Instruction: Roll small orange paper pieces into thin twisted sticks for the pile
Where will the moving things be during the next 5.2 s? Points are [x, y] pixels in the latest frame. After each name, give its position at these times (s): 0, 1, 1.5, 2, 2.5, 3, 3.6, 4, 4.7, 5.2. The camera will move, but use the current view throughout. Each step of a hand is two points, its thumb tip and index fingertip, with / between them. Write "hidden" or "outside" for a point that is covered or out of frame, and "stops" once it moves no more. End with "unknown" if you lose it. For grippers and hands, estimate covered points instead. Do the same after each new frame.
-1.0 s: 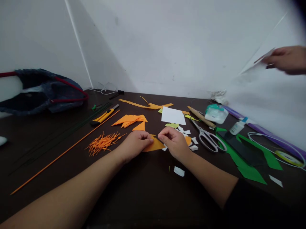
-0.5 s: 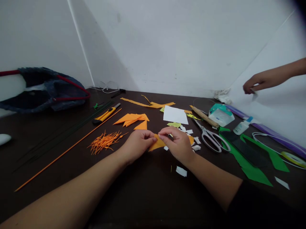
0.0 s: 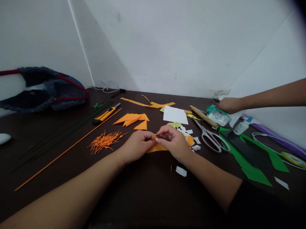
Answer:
small orange paper piece: [157, 146] [154, 142] [154, 140] [153, 142] [154, 143] [151, 143] [152, 143] [153, 141] stops
left hand: [158, 142]/[158, 146] [155, 135]/[153, 140] [153, 136]/[152, 139] [154, 138]/[153, 141] [154, 142]/[155, 142] [155, 141]/[156, 139] [157, 142]/[156, 141] [155, 143]/[155, 145] [153, 141]/[151, 144] [157, 145]/[156, 144]

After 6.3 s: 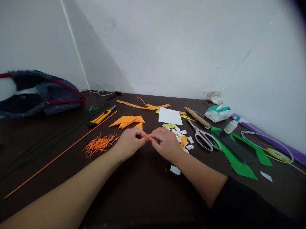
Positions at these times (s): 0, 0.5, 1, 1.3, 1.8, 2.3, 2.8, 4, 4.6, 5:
left hand: [149, 139]/[148, 140] [143, 143]/[147, 140] [148, 140]/[147, 143] [150, 140]/[150, 137] [149, 138]/[146, 138] [149, 136]/[144, 134] [148, 136]/[146, 136] [151, 139]/[149, 142] [149, 140]/[146, 142] [151, 138]/[150, 144]
right hand: [152, 138]/[150, 140] [154, 143]/[154, 141] [152, 142]/[154, 141] [157, 140]/[157, 140] [159, 139]/[156, 138] [153, 139]/[147, 138] [151, 137]/[150, 136] [152, 140]/[151, 140] stops

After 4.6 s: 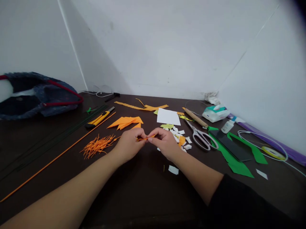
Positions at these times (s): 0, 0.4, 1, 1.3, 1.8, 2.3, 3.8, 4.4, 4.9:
right hand: [150, 140]/[149, 138] [151, 139]/[149, 139] [153, 135]/[150, 128] [150, 136]/[151, 136] [151, 135]/[149, 136] [149, 135]/[149, 135] [151, 136]/[150, 128] [150, 135]/[151, 130] [156, 133]/[153, 125]

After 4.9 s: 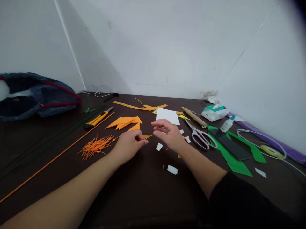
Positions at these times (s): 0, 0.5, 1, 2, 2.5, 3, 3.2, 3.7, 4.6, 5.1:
small orange paper piece: [147, 137] [147, 138] [151, 140] [151, 142] [150, 147] [150, 146] [150, 146] [152, 139] stops
left hand: [147, 141]/[142, 144] [149, 142]/[145, 146] [150, 143]/[149, 150] [154, 143]/[154, 151] [154, 142]/[156, 147] [154, 141]/[155, 149] [154, 141]/[156, 148] [153, 141]/[155, 148] [154, 141]/[156, 148] [153, 143]/[154, 151]
right hand: [155, 133]/[152, 124] [150, 137]/[151, 140] [151, 132]/[155, 138] [149, 130]/[159, 137] [150, 136]/[154, 140] [153, 135]/[150, 135] [150, 135]/[156, 138] [152, 133]/[154, 135] [153, 129]/[153, 134] [151, 130]/[163, 137]

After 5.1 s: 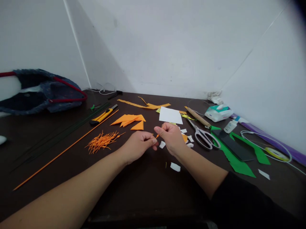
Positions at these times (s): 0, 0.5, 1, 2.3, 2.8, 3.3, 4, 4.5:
left hand: [157, 140]/[158, 148] [156, 141]/[154, 147] [155, 139]/[156, 148] [158, 141]/[156, 150] [159, 137]/[159, 141] [155, 139]/[153, 143] [153, 140]/[148, 142] [157, 132]/[162, 141]
right hand: [155, 128]/[166, 135] [156, 126]/[165, 135] [157, 131]/[158, 134] [156, 128]/[165, 134] [156, 128]/[162, 133] [154, 131]/[160, 134] [152, 130]/[157, 135] [155, 131]/[161, 135]

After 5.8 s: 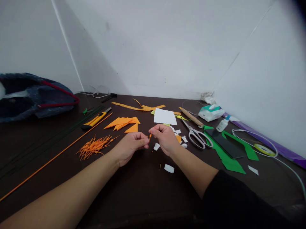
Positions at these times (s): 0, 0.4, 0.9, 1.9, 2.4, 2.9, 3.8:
small white paper scrap: [157, 147] [157, 147] [157, 147] [157, 147] [157, 147] [157, 147] [150, 139]
right hand: [150, 130]/[153, 133] [150, 130]/[152, 132] [149, 130]/[153, 136] [152, 197]/[141, 193] unknown

